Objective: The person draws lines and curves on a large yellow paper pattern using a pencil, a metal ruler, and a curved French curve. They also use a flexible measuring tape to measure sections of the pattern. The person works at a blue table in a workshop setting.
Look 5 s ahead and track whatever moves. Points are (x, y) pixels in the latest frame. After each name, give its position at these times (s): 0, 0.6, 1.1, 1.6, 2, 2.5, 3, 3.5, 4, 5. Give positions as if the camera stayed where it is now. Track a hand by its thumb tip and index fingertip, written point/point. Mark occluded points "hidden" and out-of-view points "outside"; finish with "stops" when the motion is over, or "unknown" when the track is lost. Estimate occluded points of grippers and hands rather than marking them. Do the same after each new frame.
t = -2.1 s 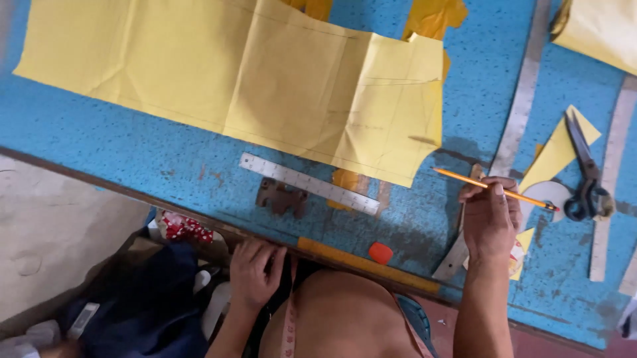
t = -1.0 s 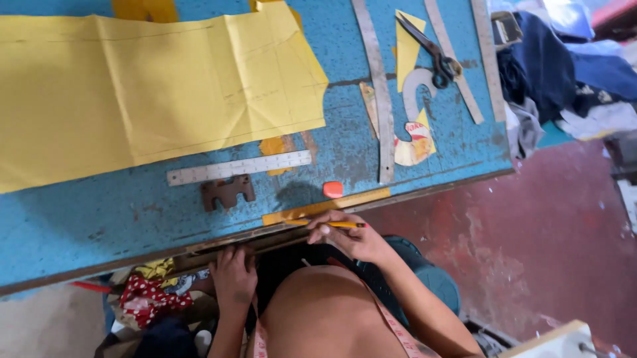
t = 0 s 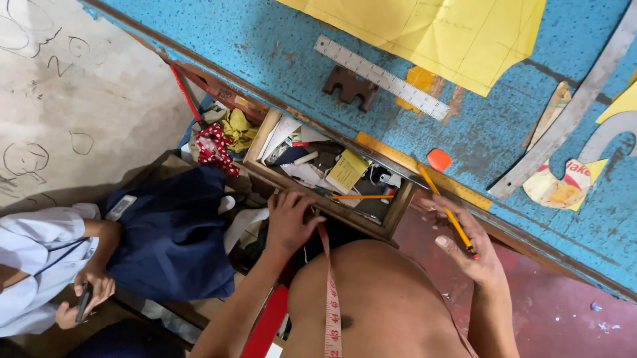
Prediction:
yellow pencil: (447, 211) (489, 215) (504, 197) (539, 115) (502, 38) (526, 83) outside outside stops
wooden drawer: (328, 175) (328, 175) (341, 154) hidden hidden hidden hidden hidden hidden hidden
left hand: (325, 218)/(313, 203) (340, 224)/(327, 209) (357, 176)/(340, 164) (394, 62)/(383, 46) (392, 69)/(389, 25) (451, 16)/outside (475, 18)/outside (476, 12)/outside (471, 17)/outside (470, 17)/outside
right hand: (437, 240)/(436, 196) (476, 262)/(485, 199) (504, 203)/(496, 178) (542, 112)/(526, 105) (499, 55)/(495, 30) (523, 90)/(521, 72) outside outside stops

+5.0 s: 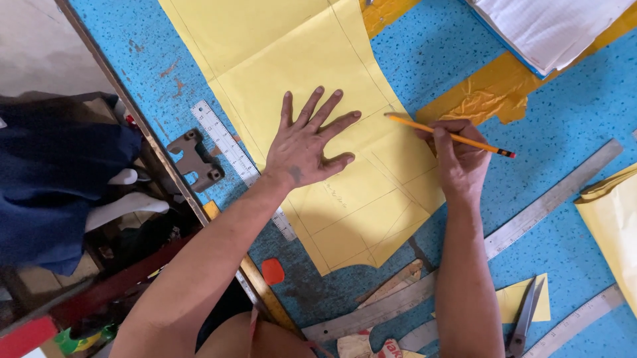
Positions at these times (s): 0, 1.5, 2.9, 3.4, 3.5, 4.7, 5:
right hand: (436, 128)/(428, 123) (441, 125)/(430, 118) (441, 131)/(426, 134) (442, 136)/(431, 142) (442, 136)/(430, 142) (445, 131)/(434, 140) (446, 129)/(436, 139)

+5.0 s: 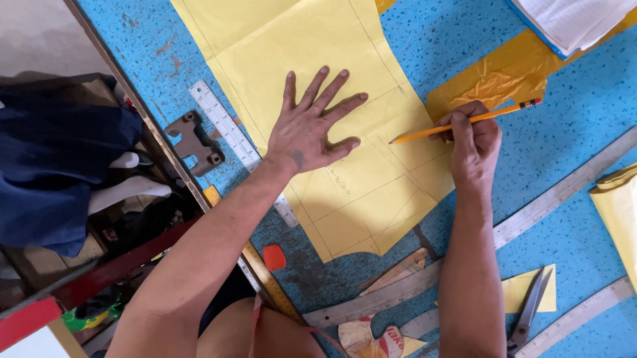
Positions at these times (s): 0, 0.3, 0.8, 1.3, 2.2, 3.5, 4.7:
yellow pencil: (465, 121) (466, 122) (465, 121) (471, 123) (480, 122) (312, 297) (428, 331)
left hand: (360, 143)/(365, 97) (360, 142)/(365, 97) (360, 142)/(365, 96) (360, 143)/(365, 96) (360, 141)/(367, 94) (200, 216)/(206, 204) (215, 246)/(223, 239)
right hand: (458, 114)/(447, 125) (459, 115)/(448, 126) (459, 113)/(445, 123) (460, 114)/(449, 127) (482, 112)/(473, 123) (303, 309)/(311, 295) (392, 321)/(412, 331)

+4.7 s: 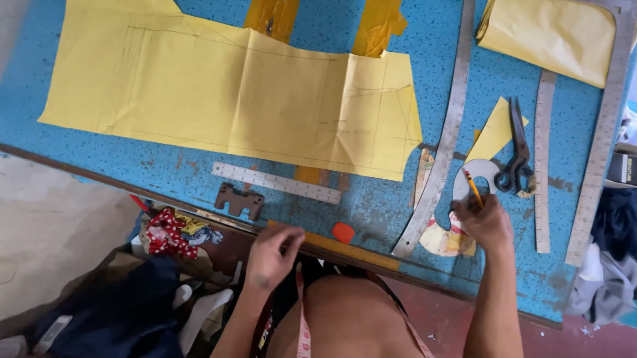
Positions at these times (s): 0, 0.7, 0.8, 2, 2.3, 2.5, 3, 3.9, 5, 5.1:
yellow pencil: (476, 193) (443, 205) (445, 213) (460, 229) (374, 189) (348, 126) (347, 139) (351, 124) stops
wooden drawer: (249, 225) (248, 238) (249, 240) (247, 245) hidden hidden hidden hidden hidden hidden
printed cardboard French curve: (436, 237) (418, 232) (420, 233) (440, 209) (371, 148) (344, 81) (340, 63) (368, 62) stops
left hand: (304, 239)/(304, 232) (255, 258)/(258, 244) (253, 261)/(255, 252) (255, 251)/(246, 254) (250, 238)/(231, 237) (225, 177)/(204, 176) (327, 91)/(345, 66) (354, 77)/(382, 71) stops
right hand: (449, 207)/(469, 205) (435, 216)/(448, 210) (428, 222)/(445, 216) (440, 252)/(459, 225) (386, 174)/(388, 151) (347, 117)/(350, 116) (321, 129)/(349, 131) (326, 121)/(355, 122) stops

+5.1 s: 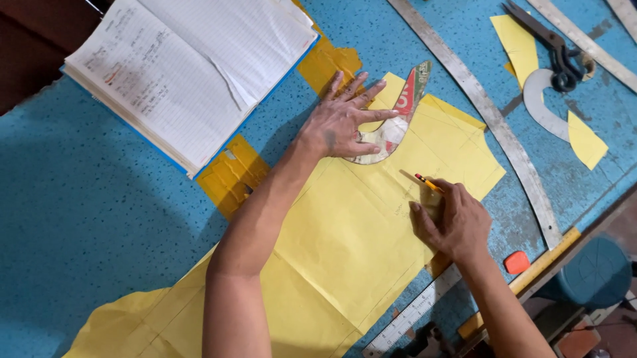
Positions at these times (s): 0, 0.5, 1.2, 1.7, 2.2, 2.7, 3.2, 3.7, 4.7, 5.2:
yellow pencil: (438, 189) (484, 197) (454, 218) (443, 201) (424, 196) (422, 192) (412, 187) (444, 127) (409, 161) (479, 141)
printed cardboard French curve: (395, 129) (395, 128) (394, 129) (395, 129) (395, 128) (395, 128) (395, 128) (394, 127) (397, 123) (364, 151)
left hand: (380, 150)/(398, 115) (379, 150)/(398, 115) (380, 149)/(398, 115) (380, 150)/(397, 115) (380, 149)/(397, 115) (381, 152)/(399, 111) (382, 151)/(399, 111) (382, 153)/(397, 114) (379, 149)/(396, 112) (356, 176)/(367, 142)
right hand: (414, 211)/(434, 181) (462, 200)/(444, 192) (424, 213)/(419, 202) (414, 190)/(405, 182) (399, 184)/(389, 172) (395, 184)/(388, 171) (386, 179)/(380, 169) (419, 132)/(414, 133) (385, 160)/(381, 158) (461, 135)/(443, 135)

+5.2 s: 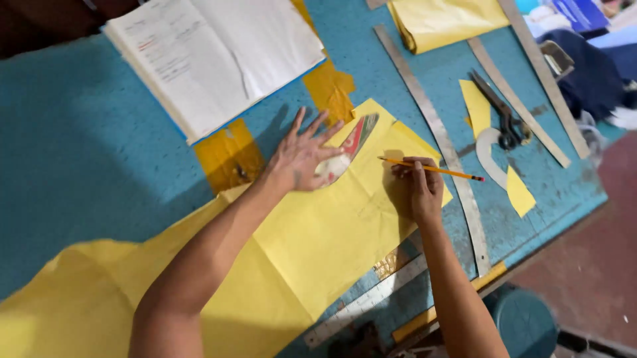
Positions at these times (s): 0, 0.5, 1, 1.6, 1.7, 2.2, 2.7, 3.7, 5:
yellow pencil: (431, 168) (435, 176) (396, 149) (366, 140) (366, 140) (368, 139) (366, 139) (421, 217) (396, 218)
printed cardboard French curve: (340, 159) (224, 242) (222, 241) (225, 241) (225, 241) (225, 241) (226, 241) (218, 237) (369, 146)
left hand: (330, 179)/(345, 152) (264, 256)/(235, 236) (256, 243)/(220, 237) (258, 240)/(219, 235) (259, 241)/(218, 236) (259, 240)/(218, 236) (259, 241)/(219, 235) (237, 245)/(213, 230) (368, 170)/(370, 140)
right hand: (419, 160)/(405, 158) (414, 176)/(402, 174) (376, 162)/(368, 164) (351, 148)/(343, 153) (352, 149)/(345, 155) (354, 147)/(346, 156) (353, 148)/(345, 155) (402, 216)/(394, 222) (377, 221)/(385, 196)

